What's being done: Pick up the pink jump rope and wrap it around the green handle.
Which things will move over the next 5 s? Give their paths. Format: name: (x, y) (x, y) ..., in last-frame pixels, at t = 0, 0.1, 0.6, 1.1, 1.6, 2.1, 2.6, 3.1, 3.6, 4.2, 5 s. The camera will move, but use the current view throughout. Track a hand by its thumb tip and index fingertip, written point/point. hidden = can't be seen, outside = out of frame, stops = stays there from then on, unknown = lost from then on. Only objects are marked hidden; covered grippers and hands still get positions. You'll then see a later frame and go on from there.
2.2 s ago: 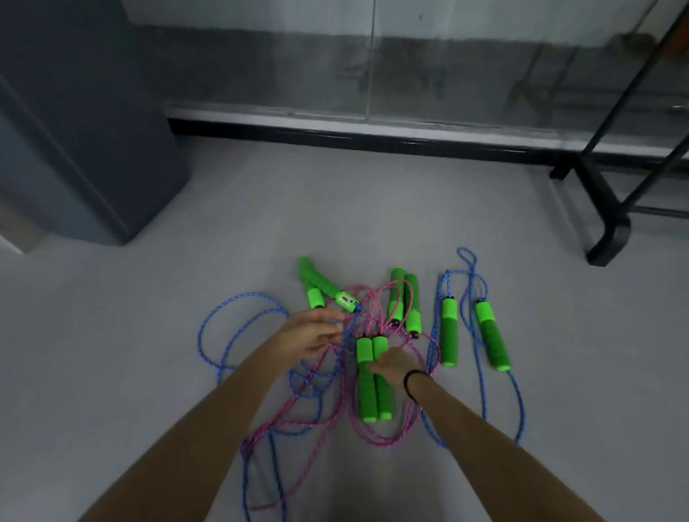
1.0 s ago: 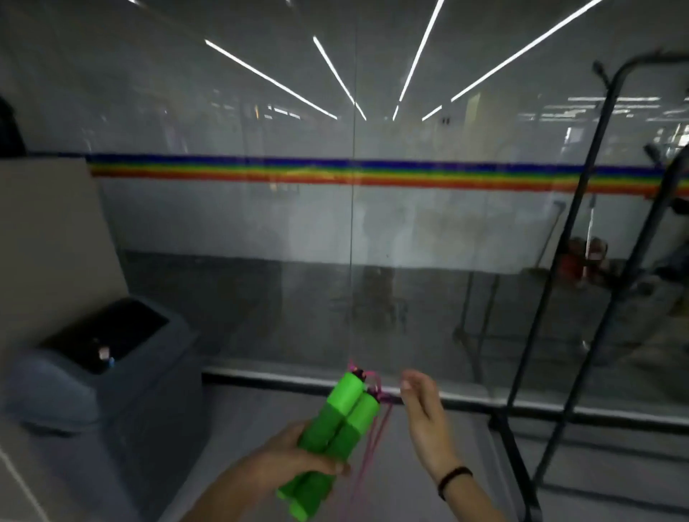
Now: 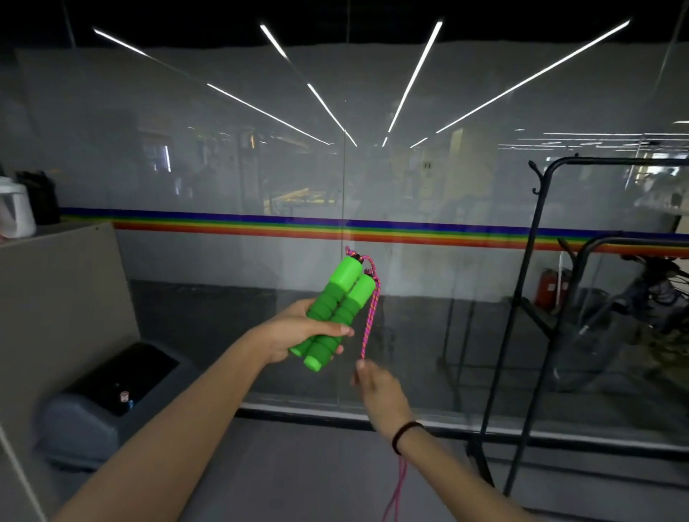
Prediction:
pink jump rope with green handles: (338, 307) (348, 313) (391, 384) (365, 364) (380, 339) (360, 362) (369, 324) (379, 408) (370, 337) (386, 357) (370, 431)
left hand: (347, 336)/(350, 320) (353, 346)/(353, 325) (360, 385)/(368, 371) (334, 359)/(343, 354) (358, 368)/(355, 345) (352, 386)/(357, 357) (362, 368)/(359, 341) (348, 404)/(364, 383) (379, 372)/(359, 366) (385, 414)/(391, 382) (346, 423)/(354, 404)
right hand: (358, 359)/(351, 384) (346, 383)/(349, 392) (379, 323)/(387, 340) (390, 354)/(401, 363) (394, 345)/(383, 343) (363, 378)/(374, 378) (375, 350)/(387, 373) (380, 371)/(394, 366) (378, 364)/(384, 391) (390, 343)/(405, 357) (375, 408)/(392, 405)

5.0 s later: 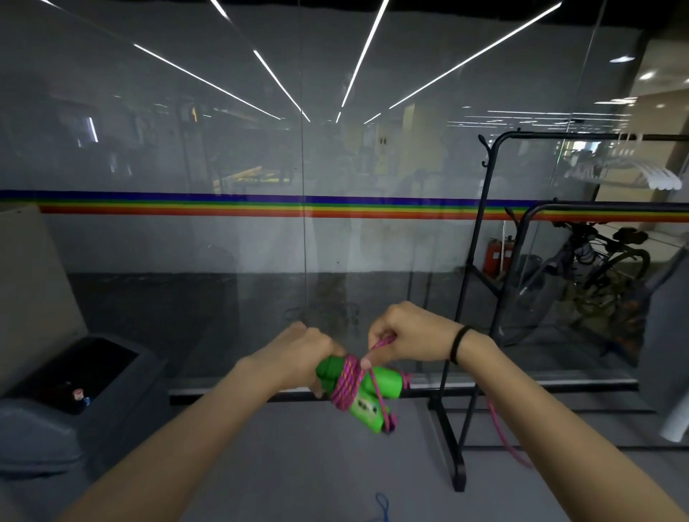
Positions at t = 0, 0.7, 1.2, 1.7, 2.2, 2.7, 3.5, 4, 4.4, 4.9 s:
pink jump rope with green handles: (353, 385) (342, 316) (364, 409) (341, 306) (343, 361) (363, 356) (337, 306) (336, 308) (336, 310) (333, 313)
left hand: (330, 382)/(335, 365) (357, 340)/(340, 339) (336, 406)/(349, 388) (349, 332)/(327, 336) (322, 367)/(324, 346) (358, 408)/(363, 378) (350, 307)/(359, 318) (347, 301)/(365, 318) (348, 317)/(363, 327) (341, 315)/(358, 331)
right hand: (357, 364)/(372, 359) (351, 359)/(354, 369) (348, 354)/(356, 352) (356, 337)/(359, 353) (340, 348)/(352, 348) (361, 328)/(363, 333) (368, 303)/(370, 307) (362, 307)/(352, 298) (360, 307)/(350, 307) (346, 318)/(342, 308)

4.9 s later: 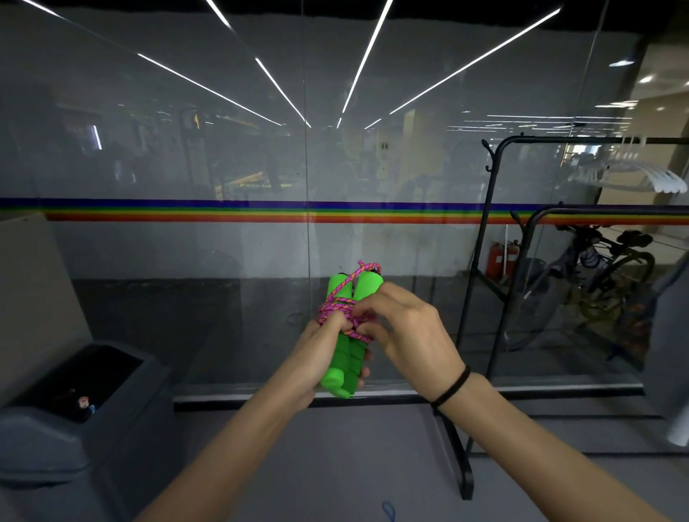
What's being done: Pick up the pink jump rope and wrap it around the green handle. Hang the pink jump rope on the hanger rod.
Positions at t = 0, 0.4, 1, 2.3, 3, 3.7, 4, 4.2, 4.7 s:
pink jump rope with green handles: (346, 321) (345, 331) (340, 357) (316, 342) (327, 365) (395, 418) (426, 384) (455, 350) (485, 297)
left hand: (353, 323)/(371, 339) (351, 326)/(365, 349) (351, 339)/(360, 366) (325, 383)/(325, 358) (344, 401)/(335, 369) (404, 378)/(384, 351) (437, 342)/(438, 339) (465, 311)/(464, 307) (498, 257)/(501, 255)
right hand: (360, 326)/(355, 316) (361, 340)/(361, 327) (352, 349)/(354, 335) (377, 336)/(371, 333) (375, 347)/(384, 357) (396, 341)/(398, 348) (437, 315)/(440, 319) (462, 289)/(467, 292) (506, 252)/(511, 246)

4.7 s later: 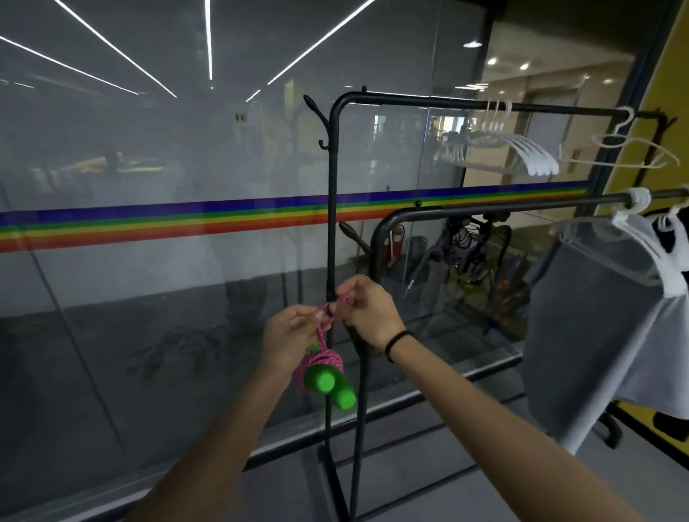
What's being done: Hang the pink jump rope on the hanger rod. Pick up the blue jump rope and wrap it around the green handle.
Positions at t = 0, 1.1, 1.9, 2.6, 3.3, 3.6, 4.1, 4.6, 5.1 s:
pink jump rope with green handles: (323, 368) (346, 377) (348, 370) stops
left hand: (321, 316)/(323, 316) (357, 298)/(360, 296) (265, 385)/(277, 387) outside outside outside outside outside unknown
right hand: (332, 307)/(338, 296) (362, 280)/(370, 272) (311, 405)/(311, 416) outside outside outside outside outside unknown

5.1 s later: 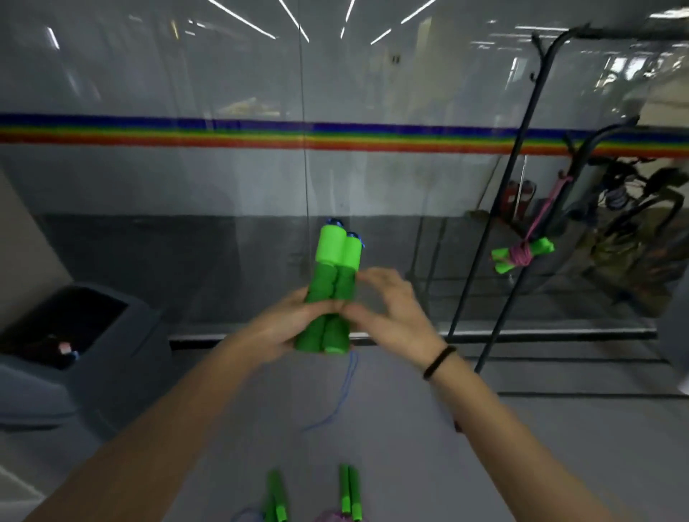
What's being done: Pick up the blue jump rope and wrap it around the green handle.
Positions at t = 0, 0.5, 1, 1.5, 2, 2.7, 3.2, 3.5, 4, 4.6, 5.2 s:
blue jump rope with green handles: (333, 285) (289, 227) (353, 335) (308, 207) (332, 305) (287, 232) (354, 357) (352, 307) (316, 288) (313, 242) (332, 368)
left hand: (345, 307)/(351, 297) (291, 293)/(305, 251) (295, 360)/(326, 330) (329, 260)/(320, 241) (310, 335)/(316, 286) (295, 280)/(275, 266) (323, 378)/(326, 335) (331, 374)/(343, 326) (309, 333)/(283, 304) (309, 306)/(308, 272) (298, 387)/(312, 341)
right hand: (336, 305)/(341, 276) (342, 248)/(319, 281) (346, 314)/(364, 312) (359, 299)/(370, 339) (323, 309)/(336, 292) (323, 316)/(340, 352) (320, 353)/(339, 330) (348, 300)/(372, 310) (343, 341)/(368, 341) (336, 272)/(355, 326) (344, 328)/(357, 319)

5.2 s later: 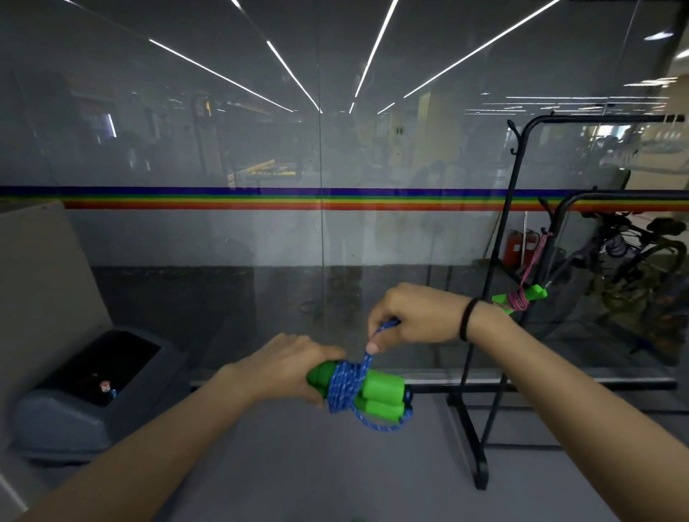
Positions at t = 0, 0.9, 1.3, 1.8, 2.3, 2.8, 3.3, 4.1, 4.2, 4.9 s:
blue jump rope with green handles: (352, 387) (337, 324) (369, 400) (356, 316) (336, 298) (339, 301) (345, 297) (343, 290) (339, 288) (345, 305)
left hand: (327, 399)/(337, 364) (333, 348)/(312, 312) (346, 422)/(349, 393) (365, 349)/(360, 336) (355, 312)/(355, 323) (351, 323)/(339, 314) (361, 316)/(351, 307) (359, 319)/(348, 300) (357, 316)/(346, 298) (356, 331)/(348, 315)
right hand: (362, 348)/(371, 344) (354, 346)/(359, 340) (350, 336)/(357, 341) (374, 325)/(379, 335) (372, 294)/(368, 290) (370, 294)/(360, 296) (367, 296)/(367, 296) (349, 313)/(361, 298) (345, 311)/(356, 296) (353, 316)/(366, 306)

